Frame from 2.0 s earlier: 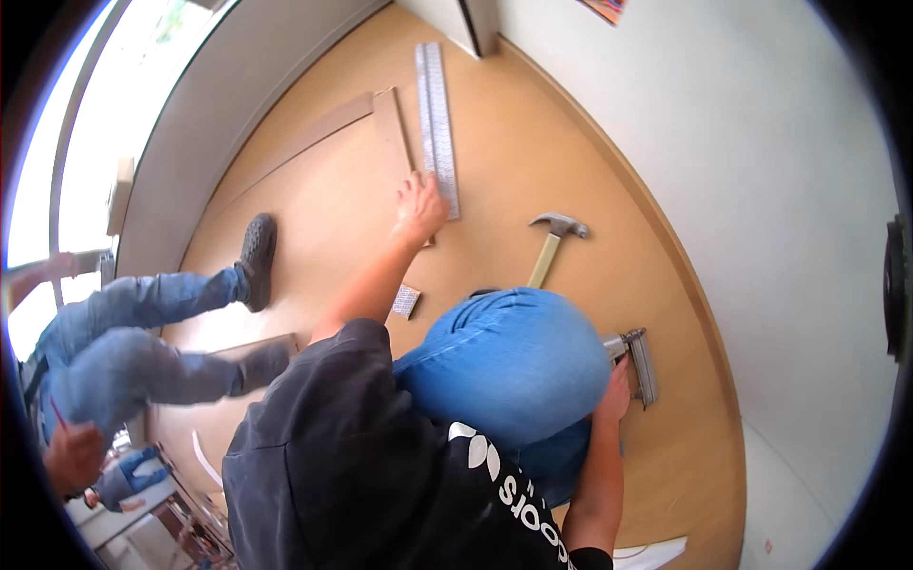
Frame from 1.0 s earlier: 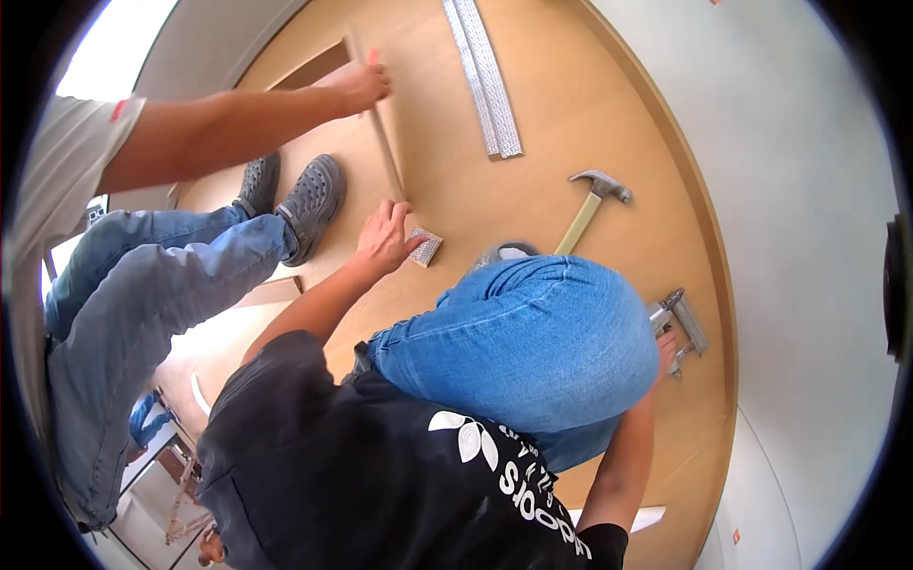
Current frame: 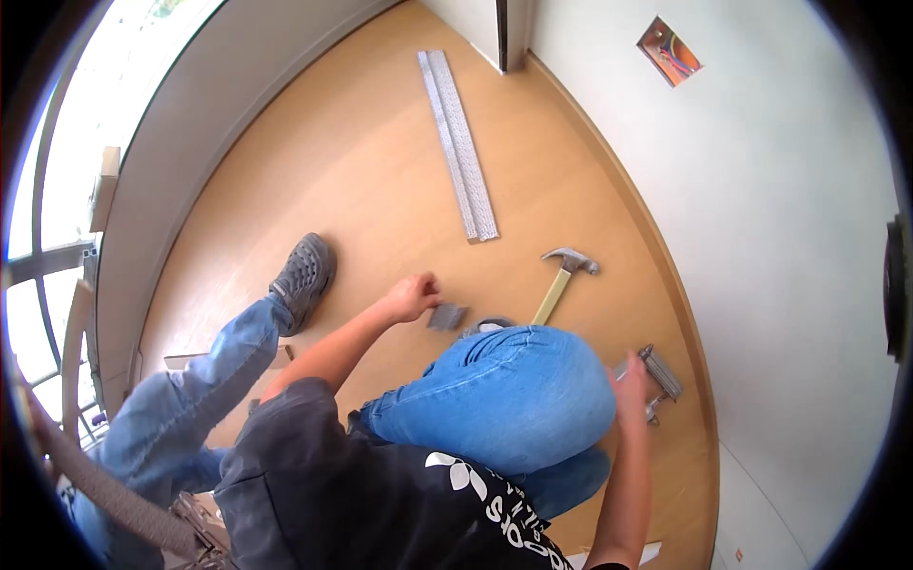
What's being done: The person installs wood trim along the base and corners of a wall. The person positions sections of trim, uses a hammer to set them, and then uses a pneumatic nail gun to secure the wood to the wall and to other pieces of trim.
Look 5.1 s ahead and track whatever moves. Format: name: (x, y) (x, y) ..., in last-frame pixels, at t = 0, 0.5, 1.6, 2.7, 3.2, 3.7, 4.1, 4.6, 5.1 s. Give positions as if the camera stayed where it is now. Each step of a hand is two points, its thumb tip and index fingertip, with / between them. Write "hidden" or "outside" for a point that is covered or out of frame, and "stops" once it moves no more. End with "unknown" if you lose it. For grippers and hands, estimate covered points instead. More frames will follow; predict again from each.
medium-length wood trim with silver backing: (459, 142) (460, 134) (705, 365) (697, 554) outside outside outside (701, 558) (704, 541)
short wood trim piece with silver backing: (447, 316) (561, 294) (703, 345) (719, 515) (699, 532) (700, 526) (705, 512) (707, 495) (702, 485)
left hand: (440, 303)/(434, 294) (472, 248)/(493, 223) (642, 363)/(678, 300) (671, 532)/(752, 510) (641, 560)/(735, 523) (649, 554)/(741, 516) (662, 541)/(737, 503) (661, 534)/(743, 487) (651, 518)/(735, 462)
right hand: (606, 370)/(631, 350) (555, 291)/(552, 284) (734, 332)/(704, 330) (732, 528)/(733, 508) (712, 546)/(710, 518) (710, 540)/(714, 512) (717, 526)/(716, 495) (721, 507)/(714, 481) (716, 498)/(711, 468)

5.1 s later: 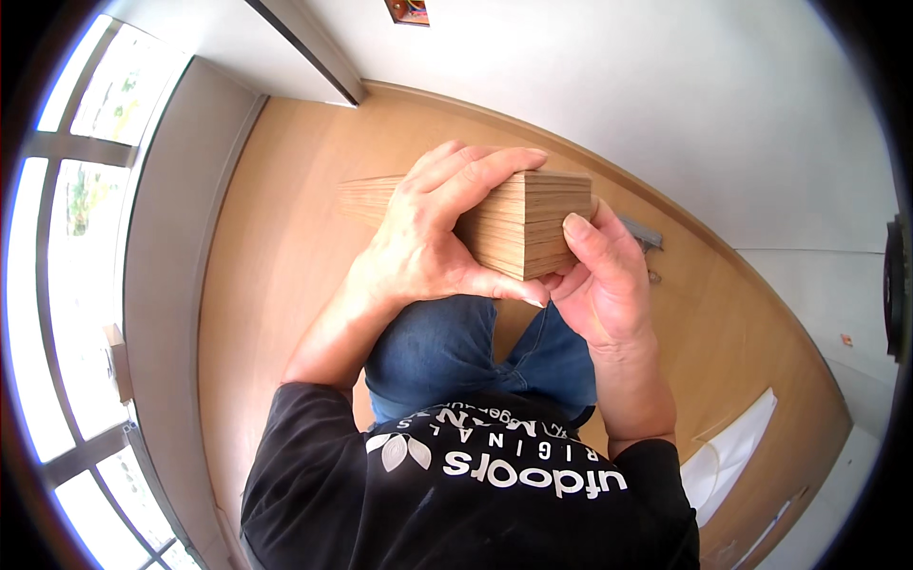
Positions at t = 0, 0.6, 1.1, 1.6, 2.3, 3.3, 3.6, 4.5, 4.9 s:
medium-length wood trim with silver backing: (489, 228) (393, 241) (235, 351) (235, 353) (233, 353) (227, 355) (272, 353) (321, 374) (318, 371)
short wood trim piece with silver backing: (555, 219) (460, 223) (385, 301) (386, 303) (383, 317) (385, 331) (458, 370) (518, 423) (520, 417)
silver pneumatic nail gun: (646, 242) (622, 241) (626, 214) (590, 300) (549, 281) (581, 271) (571, 259) (600, 283) (602, 276)
left hand: (537, 300)/(528, 156) (473, 270)/(431, 171) (391, 352)/(354, 270) (391, 345)/(351, 265) (384, 354)/(352, 277) (394, 379)/(350, 305) (463, 434)/(424, 353) (505, 475)/(484, 395) (506, 467)/(483, 389)
right hand: (584, 215)/(554, 198) (621, 244)/(627, 217) (628, 243)/(637, 219) (611, 368)/(572, 286) (558, 363)/(517, 321) (583, 335)/(548, 312) (543, 355)/(519, 293) (536, 403)/(543, 342) (536, 395)/(548, 330)

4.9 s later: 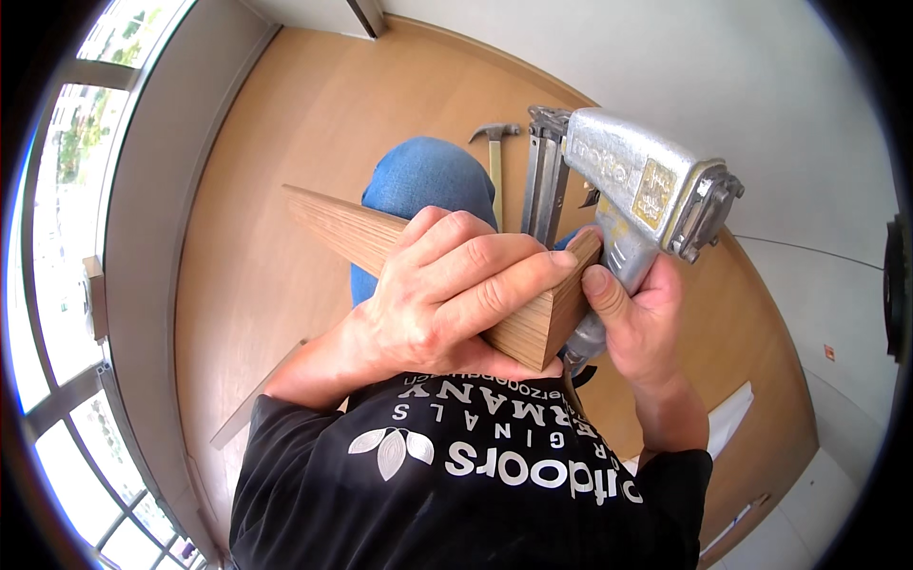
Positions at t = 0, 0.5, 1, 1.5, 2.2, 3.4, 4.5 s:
medium-length wood trim with silver backing: (371, 239) (368, 241) (287, 235) (232, 252) (237, 240) (251, 229) (444, 234)
short wood trim piece with silver backing: (571, 296) (567, 296) (482, 277) (415, 237) (411, 221) (406, 216) (498, 253)
silver pneumatic nail gun: (628, 199) (624, 200) (620, 202) (575, 233) (551, 226) (554, 228) (668, 311)
left hand: (548, 356)/(553, 253) (549, 356)/(549, 252) (478, 341)/(451, 222) (412, 286)/(393, 199) (400, 271)/(396, 184) (405, 259)/(393, 180) (470, 312)/(488, 191)
right hand: (589, 273)/(591, 227) (585, 272)/(586, 229) (610, 259)/(596, 243) (624, 280)/(569, 259) (590, 266)/(547, 257) (576, 275)/(534, 224) (687, 367)/(692, 261)

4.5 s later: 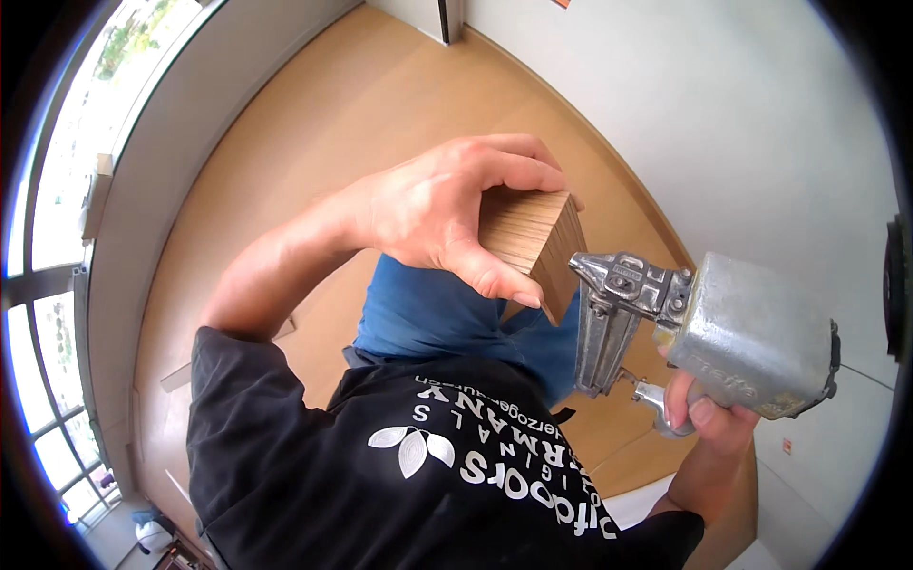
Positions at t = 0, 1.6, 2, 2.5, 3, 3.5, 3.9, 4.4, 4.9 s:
medium-length wood trim with silver backing: (514, 225) (534, 232) (522, 226) (499, 205) (497, 178) (534, 174) (437, 198) (399, 206) (266, 242)
short wood trim piece with silver backing: (559, 256) (573, 258) (565, 262) (565, 225) (573, 166) (594, 133) (626, 157) (608, 213) (476, 143)
silver pneumatic nail gun: (706, 335) (706, 345) (738, 341) (675, 332) (648, 316) (632, 324) stops
left hand: (520, 304)/(561, 200) (530, 307)/(578, 216) (522, 298)/(571, 207) (524, 282)/(572, 168) (555, 260)/(542, 67) (576, 221)/(597, 122) (589, 216)/(621, 86) (564, 270)/(623, 229) (341, 225)/(339, 180)
right hand: (698, 402)/(714, 312) (684, 401)/(723, 324) (726, 402)/(753, 325) (672, 342)/(674, 324) (629, 322)/(651, 309) (663, 267)/(670, 260) (589, 224)/(631, 201) (544, 257)/(624, 173) (462, 211)/(486, 111)

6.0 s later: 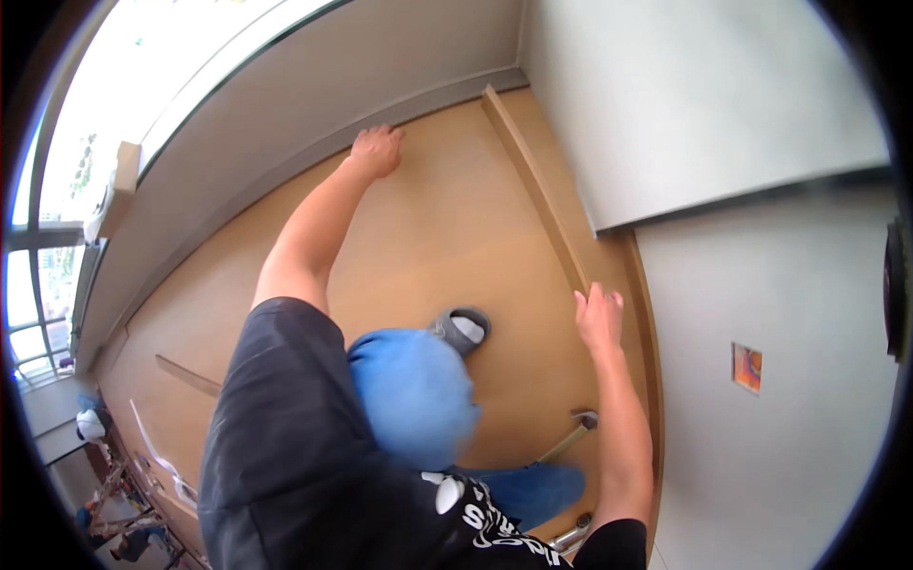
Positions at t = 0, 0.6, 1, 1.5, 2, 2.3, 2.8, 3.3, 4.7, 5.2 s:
medium-length wood trim with silver backing: (539, 192) (554, 165) (549, 163) (549, 157) (558, 149) (557, 152) (561, 165) (554, 165) (557, 144) (556, 143)
short wood trim piece with silver backing: (599, 295) (599, 276) (598, 263) (597, 248) (604, 244) (603, 244) (602, 248) (588, 245) (607, 245) (602, 251)
very long trim strip with silver backing: (321, 150) (304, 168) (352, 144) stops
left hand: (398, 161)/(399, 134) (370, 165)/(361, 153) (456, 175)/(447, 167) (545, 142)/(527, 149) (554, 129)/(537, 134) (553, 135)/(536, 140) (562, 155)/(547, 163) (571, 201)/(557, 213) (535, 87)/(512, 74) (525, 68)/(508, 56)
right hand: (579, 294)/(589, 297) (577, 271)/(589, 273) (569, 251)/(580, 253) (580, 254)/(608, 256) (590, 248)/(601, 252) (590, 250)/(602, 253) (587, 249)/(602, 253) (575, 246)/(589, 248) (595, 265)/(614, 261) (590, 270)/(610, 272)

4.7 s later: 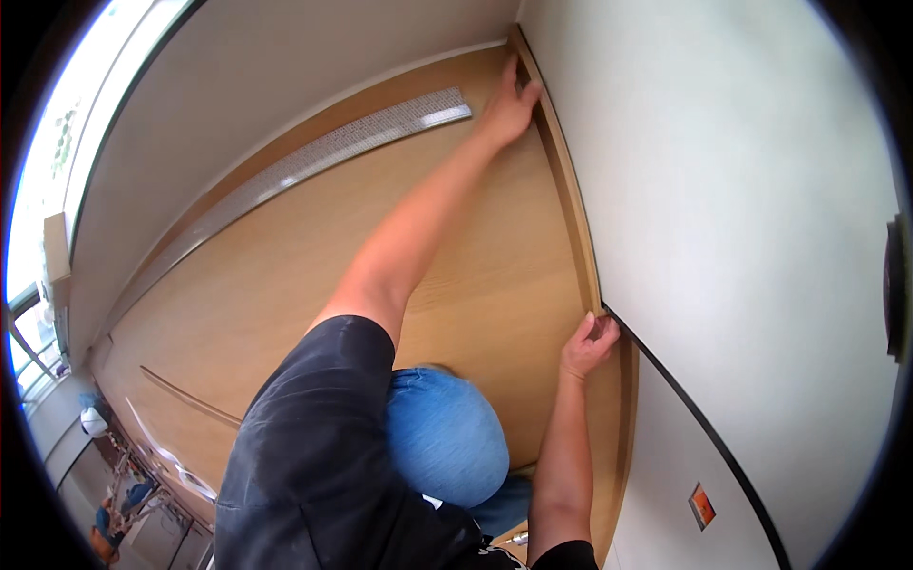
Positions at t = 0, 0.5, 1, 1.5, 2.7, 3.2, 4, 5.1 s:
medium-length wood trim with silver backing: (565, 168) (563, 169) (557, 167) (565, 200) (556, 185) (562, 194) (561, 174) (560, 178)
short wood trim piece with silver backing: (608, 312) (601, 324) (597, 315) (596, 305) (592, 272) (591, 261) (582, 226) (598, 270)
silver pneumatic nail gun: (518, 540) (518, 540) (518, 540) (518, 540) (518, 540) (518, 540) (540, 518) (582, 551)
claw hammer with yellow handle: (524, 469) (524, 469) (524, 469) (524, 469) (524, 469) (524, 469) (524, 469) (668, 403)
left hand: (543, 86)/(511, 58) (531, 57)/(507, 33) (521, 57)/(500, 49) (562, 159)/(541, 163) (573, 237)/(559, 240) (575, 230)/(564, 232) (567, 207)/(555, 209) (581, 234)/(564, 235)
right hand: (590, 314)/(611, 311) (583, 322)/(605, 324) (579, 309)/(601, 311) (573, 301)/(596, 304) (565, 276)/(590, 280) (564, 283)/(581, 269) (524, 525)/(532, 526) (681, 386)/(665, 382)

